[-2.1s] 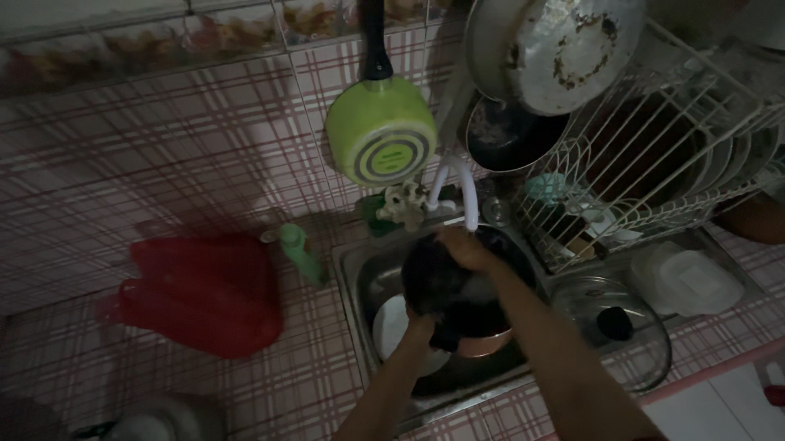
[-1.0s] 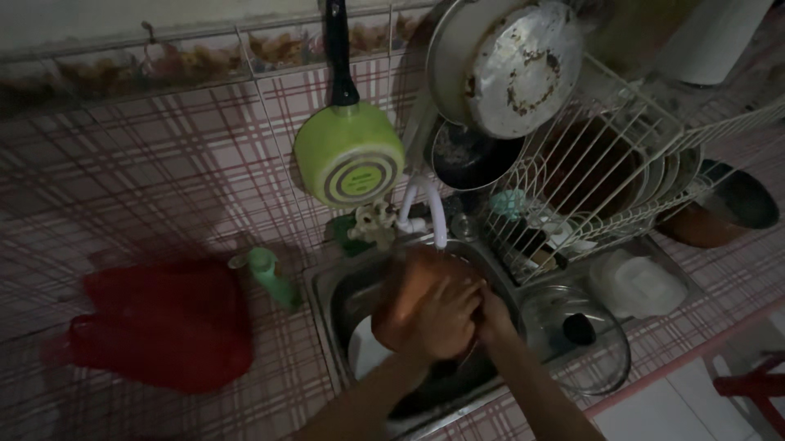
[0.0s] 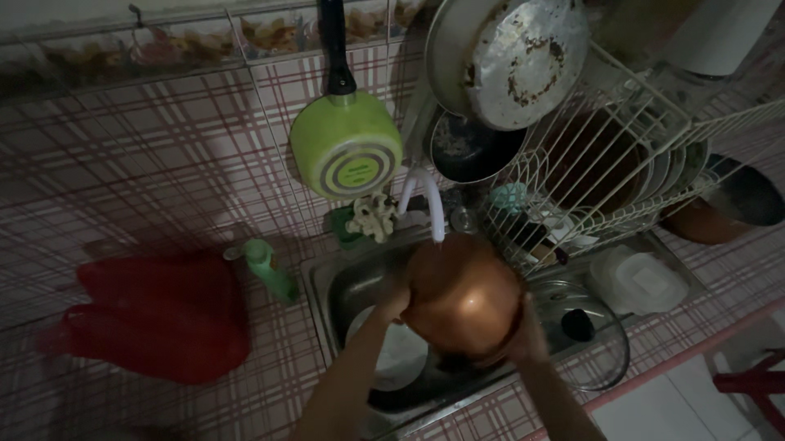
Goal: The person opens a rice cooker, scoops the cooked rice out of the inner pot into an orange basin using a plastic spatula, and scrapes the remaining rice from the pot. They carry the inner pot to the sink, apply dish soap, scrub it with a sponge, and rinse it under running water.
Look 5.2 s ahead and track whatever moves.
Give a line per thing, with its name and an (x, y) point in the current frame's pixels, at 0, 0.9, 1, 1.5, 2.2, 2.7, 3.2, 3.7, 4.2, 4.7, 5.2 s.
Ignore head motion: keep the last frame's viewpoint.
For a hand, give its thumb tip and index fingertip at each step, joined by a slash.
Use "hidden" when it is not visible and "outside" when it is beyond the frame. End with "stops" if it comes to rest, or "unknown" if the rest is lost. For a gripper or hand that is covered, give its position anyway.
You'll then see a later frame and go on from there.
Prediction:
copper-colored pot with black interior: (462, 299) (446, 302) (456, 298) (491, 267) (485, 291) (483, 315) (466, 298) (484, 325) (472, 289) (446, 289) (437, 290)
left hand: (413, 275)/(412, 278) (400, 290)/(403, 308) (416, 304)/(424, 312) (435, 305)/(432, 314) (439, 306)/(442, 310) (415, 302)/(419, 297) (402, 285)/(402, 283) (450, 263)/(448, 268) (433, 247)/(438, 237) (426, 253)/(425, 234) (393, 340)/(391, 327)
right hand: (527, 295)/(503, 289) (436, 321)/(431, 312) (445, 324)/(444, 317) (502, 303)/(508, 298) (474, 346)/(484, 319) (491, 349)/(501, 312) (509, 338)/(512, 325) (505, 295)/(518, 291) (528, 255)/(528, 269) (472, 269)/(475, 286) (444, 348)/(452, 335)

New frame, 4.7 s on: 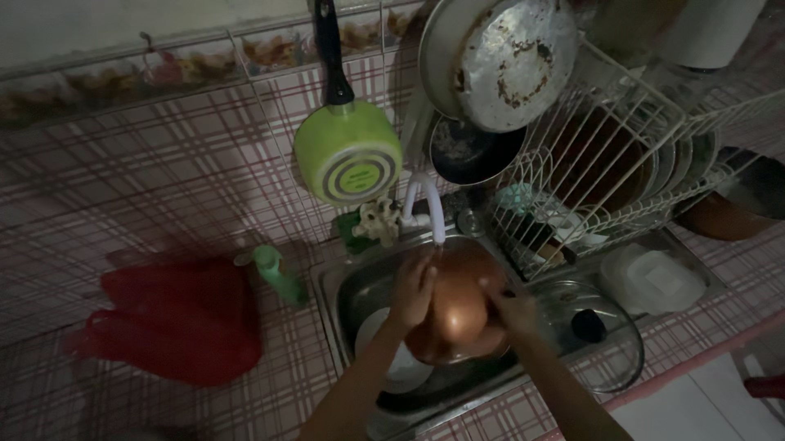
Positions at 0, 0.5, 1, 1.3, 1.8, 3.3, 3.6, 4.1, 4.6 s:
copper-colored pot with black interior: (454, 303) (447, 302) (434, 308) (434, 314) (449, 308) (436, 316) (451, 326) (463, 311) (438, 303)
left hand: (434, 266)/(436, 247) (402, 346)/(402, 334) (406, 325)/(371, 302) (395, 348)/(372, 317) (412, 345)/(391, 314) (462, 326)/(457, 300) (465, 289)/(469, 277) (420, 333)/(422, 340) (404, 301)/(415, 326)
right hand: (483, 286)/(486, 303) (445, 360)/(455, 348) (414, 339)/(407, 334) (463, 316)/(464, 315) (445, 332)/(448, 331) (467, 283)/(451, 289) (501, 295)/(474, 293) (498, 294)/(497, 306) (413, 353)/(416, 339)

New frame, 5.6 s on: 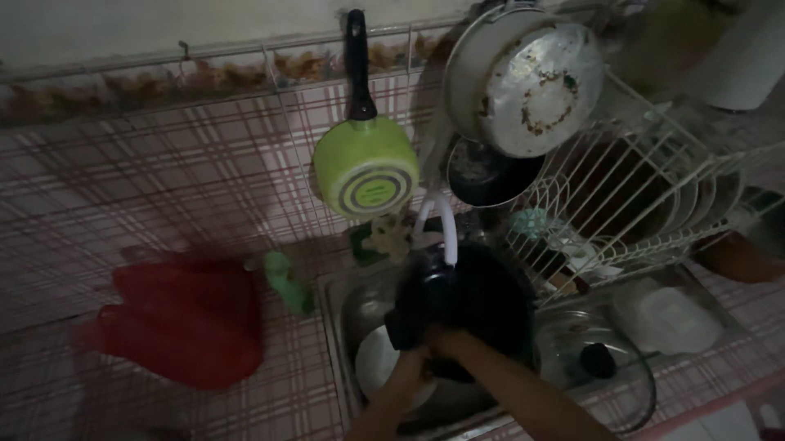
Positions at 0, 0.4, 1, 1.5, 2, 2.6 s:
copper-colored pot with black interior: (464, 311) (442, 316) (447, 317) (437, 309) (437, 314) (450, 294)
left hand: (427, 352)/(423, 342) (413, 349)/(412, 337) (419, 349)/(419, 355) (408, 339)/(401, 339) (404, 344)/(400, 343) (418, 306)/(429, 313)
right hand: (428, 342)/(425, 338) (449, 278)/(448, 274) (428, 226)/(430, 209) (417, 212)/(417, 199) (431, 223)/(430, 216) (441, 335)/(448, 332)

